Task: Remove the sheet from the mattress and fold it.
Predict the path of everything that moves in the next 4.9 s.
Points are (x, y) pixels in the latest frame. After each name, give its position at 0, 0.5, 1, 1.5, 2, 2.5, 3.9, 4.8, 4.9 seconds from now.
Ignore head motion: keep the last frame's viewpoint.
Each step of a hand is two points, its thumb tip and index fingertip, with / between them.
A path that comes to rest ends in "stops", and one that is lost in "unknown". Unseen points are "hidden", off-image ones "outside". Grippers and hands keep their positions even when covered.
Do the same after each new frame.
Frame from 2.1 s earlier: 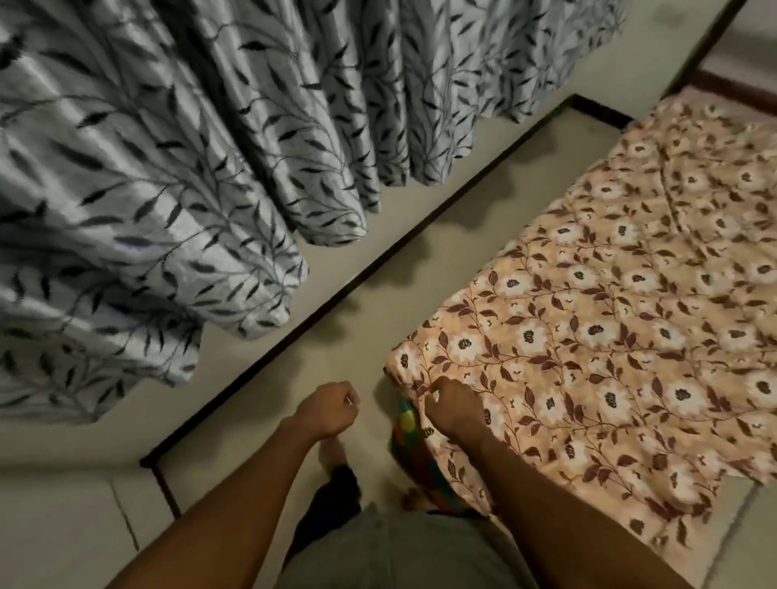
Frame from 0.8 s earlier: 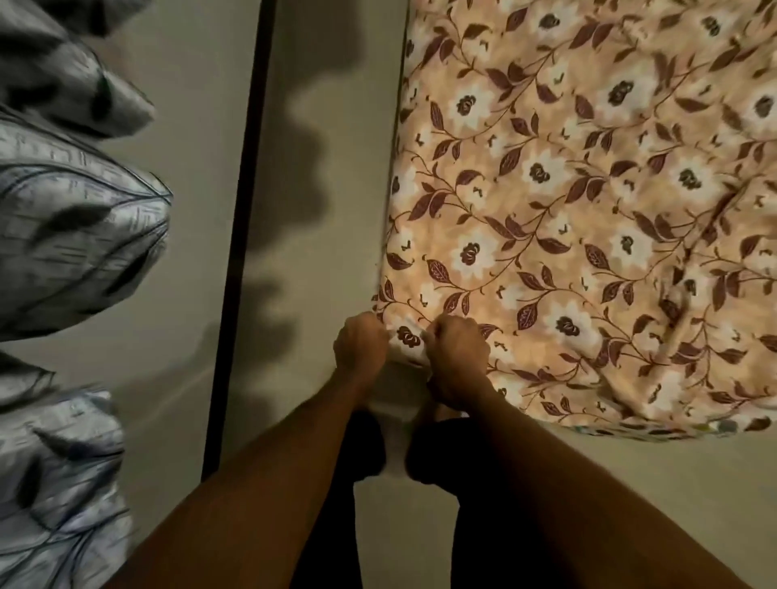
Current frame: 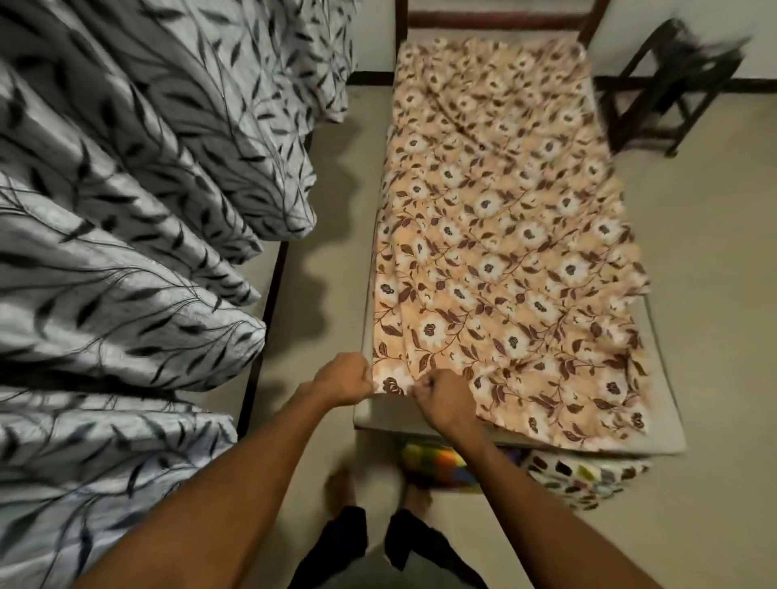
peach floral bedsheet: (507, 219) (513, 215) (513, 217) (515, 242) stops
left hand: (371, 387)/(364, 390) (397, 358)/(398, 360) (371, 377)/(371, 376) (370, 355)/(364, 340) (357, 263)/(354, 248) (332, 170)/(332, 161) (371, 5)/(370, 8) outside outside
right hand: (414, 387)/(417, 399) (447, 343)/(450, 353) (465, 335)/(460, 332) (423, 356)/(430, 342) (394, 277)/(409, 270) (357, 180)/(375, 179) (395, 16)/(406, 24) outside outside

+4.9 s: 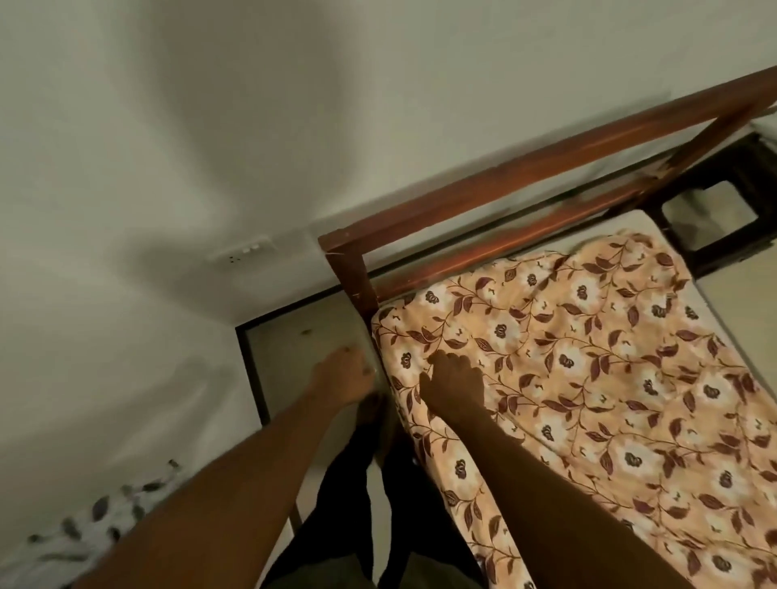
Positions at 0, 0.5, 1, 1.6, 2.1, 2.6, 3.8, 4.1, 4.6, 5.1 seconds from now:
peach floral bedsheet: (601, 419) (601, 419) (537, 358) (632, 423) (633, 447) (645, 468) (576, 387) (574, 386) (573, 390) (633, 472)
left hand: (374, 365)/(364, 364) (387, 336)/(374, 345) (376, 345)/(376, 346) (398, 306)/(393, 311) (404, 320)/(398, 322) (448, 337)/(443, 337) (372, 370)/(369, 375) (377, 377)/(375, 383) (394, 385)/(395, 390) (446, 366)/(445, 383)
right hand: (424, 373)/(434, 363) (408, 336)/(419, 333) (414, 339)/(418, 344) (442, 296)/(443, 306) (446, 344)/(444, 343) (450, 349)/(451, 356) (418, 350)/(426, 349) (413, 360)/(423, 352) (422, 370)/(423, 372) (440, 393)/(443, 394)

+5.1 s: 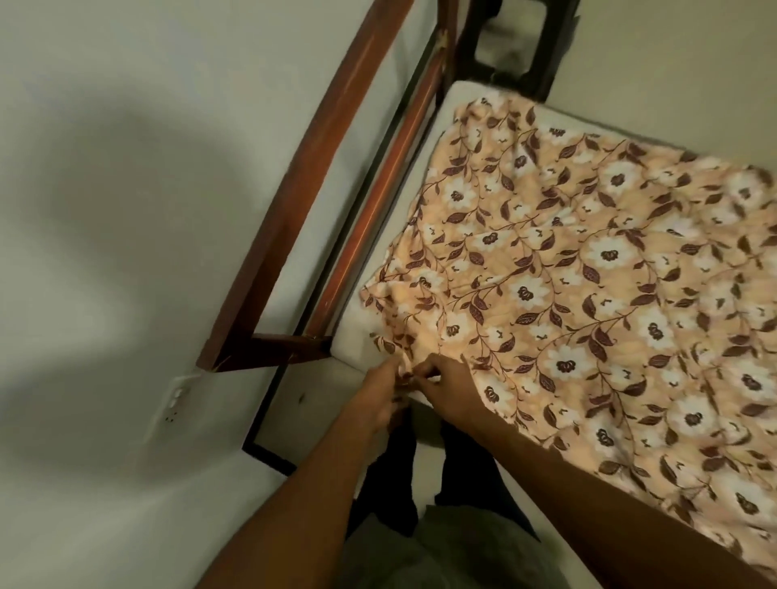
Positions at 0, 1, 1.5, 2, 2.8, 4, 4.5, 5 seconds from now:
peach floral bedsheet: (601, 316) (688, 416) (694, 418) (726, 416) (727, 423) (764, 436) outside outside
left hand: (402, 355)/(415, 367) (439, 362)/(431, 340) (419, 361)/(441, 379) (475, 350)/(479, 358) (386, 315)/(435, 338) (368, 302)/(412, 295) (313, 250)/(349, 233) (273, 239)/(312, 213)
right hand: (415, 381)/(418, 381) (449, 361)/(433, 374) (466, 339)/(462, 377) (429, 380)/(429, 359) (415, 384)/(388, 337) (498, 371)/(486, 370) (622, 450)/(627, 440) outside

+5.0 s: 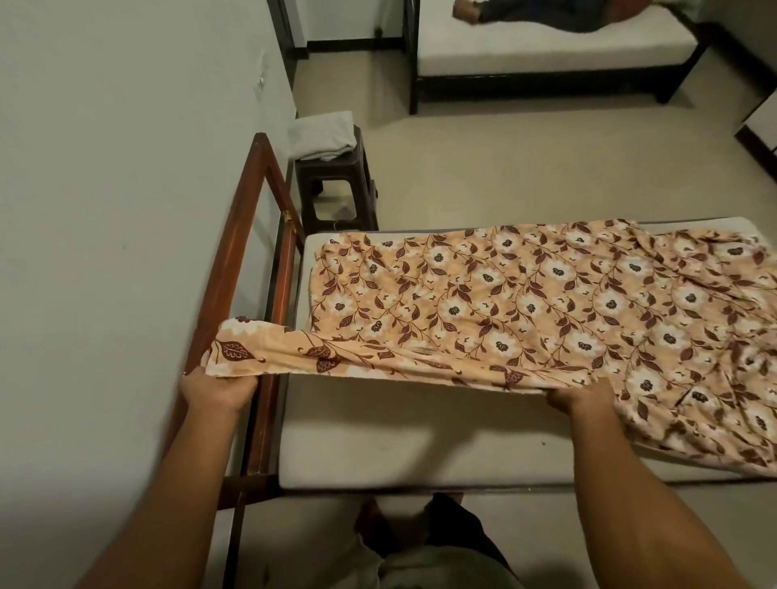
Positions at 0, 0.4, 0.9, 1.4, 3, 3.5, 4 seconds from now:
peach floral bedsheet: (546, 328) (548, 324) (571, 295) (554, 334) (552, 320) (539, 332) (538, 325)
left hand: (200, 369)/(225, 342) (241, 341)/(254, 323) (305, 303)/(330, 307) (347, 311)/(366, 331) (333, 310)/(343, 342) (326, 315)/(336, 343) (328, 317)/(335, 348)
right hand: (585, 372)/(583, 378) (601, 343)/(591, 345) (462, 316)/(457, 314) (370, 347)/(364, 348) (575, 346)/(552, 343) (519, 416)/(549, 412) (583, 378)/(566, 374)

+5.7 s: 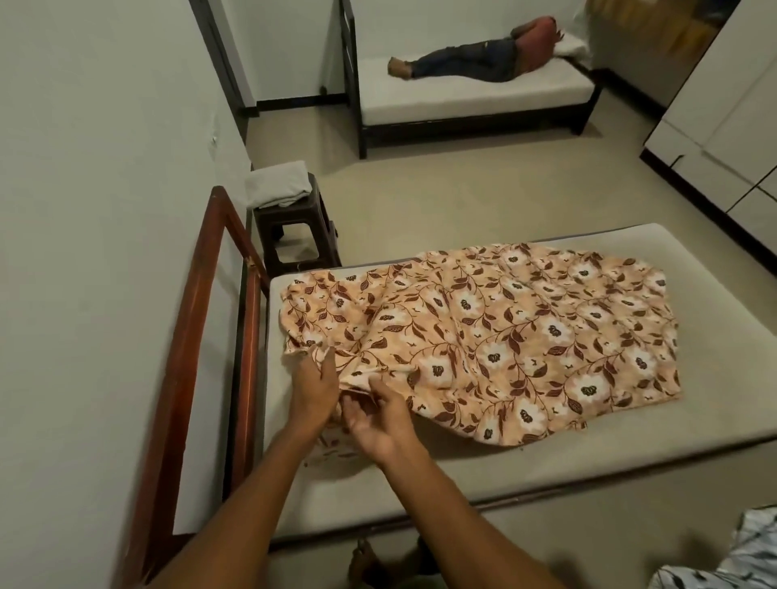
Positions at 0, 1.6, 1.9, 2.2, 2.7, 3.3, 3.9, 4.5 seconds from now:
peach floral bedsheet: (486, 342) (504, 317) (491, 317) (495, 314) (487, 317) (477, 314) (482, 302) (478, 313)
left hand: (331, 346)/(339, 366) (321, 325)/(337, 355) (394, 310)/(396, 335) (401, 315)/(389, 313) (362, 309)/(369, 335) (351, 323)/(356, 356) (410, 302)/(407, 307) (407, 319)/(407, 341)
right hand: (360, 381)/(354, 380) (509, 313)/(519, 318) (420, 341)/(428, 345) (415, 336)/(409, 342) (510, 337)/(525, 330) (625, 299)/(601, 298) (450, 323)/(429, 333) (496, 341)/(491, 353)

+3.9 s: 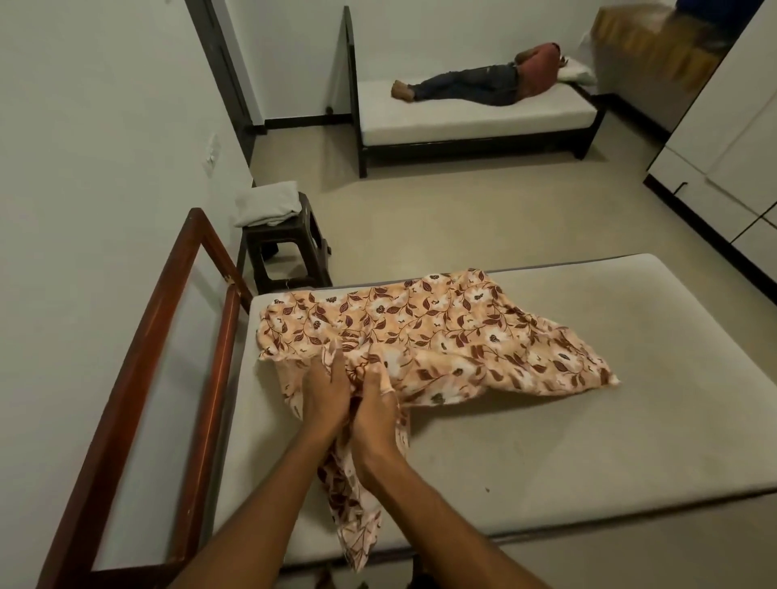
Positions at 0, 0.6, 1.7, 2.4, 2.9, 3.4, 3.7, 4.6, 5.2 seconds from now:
peach floral bedsheet: (413, 346) (415, 355) (408, 361) (407, 363) (408, 362) (408, 363) (410, 362) (414, 367) (414, 359)
left hand: (336, 343)/(339, 347) (336, 360)/(337, 382) (343, 363)/(358, 371) (332, 366)/(342, 375) (331, 369)/(351, 375) (363, 394)/(379, 405) (344, 386)/(357, 390) (323, 376)/(338, 367) (324, 375)/(322, 363)
right hand: (373, 368)/(353, 378) (432, 385)/(430, 397) (364, 405)/(366, 370) (366, 422)/(372, 379) (369, 410)/(376, 384) (347, 428)/(357, 393) (360, 410)/(373, 373) (324, 374)/(327, 375) (315, 324)/(331, 346)

